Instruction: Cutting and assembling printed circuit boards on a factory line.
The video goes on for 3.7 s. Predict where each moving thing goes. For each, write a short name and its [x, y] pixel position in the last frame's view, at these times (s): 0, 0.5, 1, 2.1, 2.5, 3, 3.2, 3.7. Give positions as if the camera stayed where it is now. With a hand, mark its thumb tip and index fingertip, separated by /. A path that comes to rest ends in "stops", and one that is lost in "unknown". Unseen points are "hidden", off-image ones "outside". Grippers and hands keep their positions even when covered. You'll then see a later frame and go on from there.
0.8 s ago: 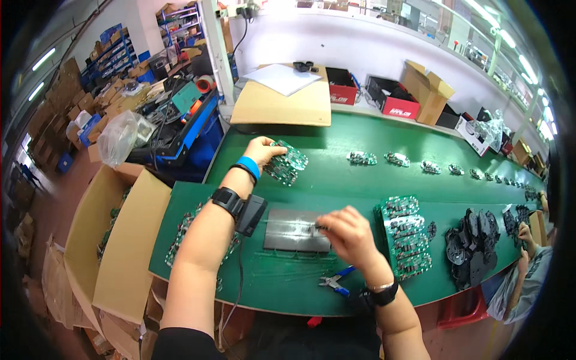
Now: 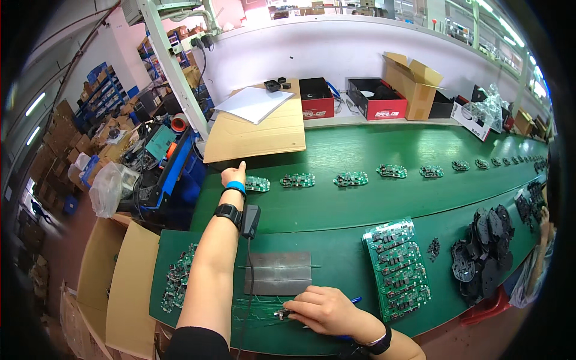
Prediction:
small green circuit board: hidden [306, 278] [220, 185] [223, 194] stops
small green circuit board: hidden [320, 295] [321, 298] [333, 290] [276, 277] [211, 251] hidden hidden
thin green circuit board edge strip: [279, 266] [279, 266] [279, 266] [315, 287] hidden hidden hidden hidden
left hand: [247, 162]/[242, 172] [306, 286]/[334, 253] [219, 182]/[214, 178] [302, 284]/[301, 269] [280, 285]/[280, 259] [221, 257]/[217, 239] [224, 259]/[212, 240] [250, 289]/[243, 273]
right hand: [294, 315]/[289, 306] [312, 285]/[318, 265] [309, 288]/[309, 269] [327, 269]/[327, 255] [304, 287]/[305, 259] [318, 293]/[314, 285] [390, 286]/[391, 277] [389, 282]/[418, 238]

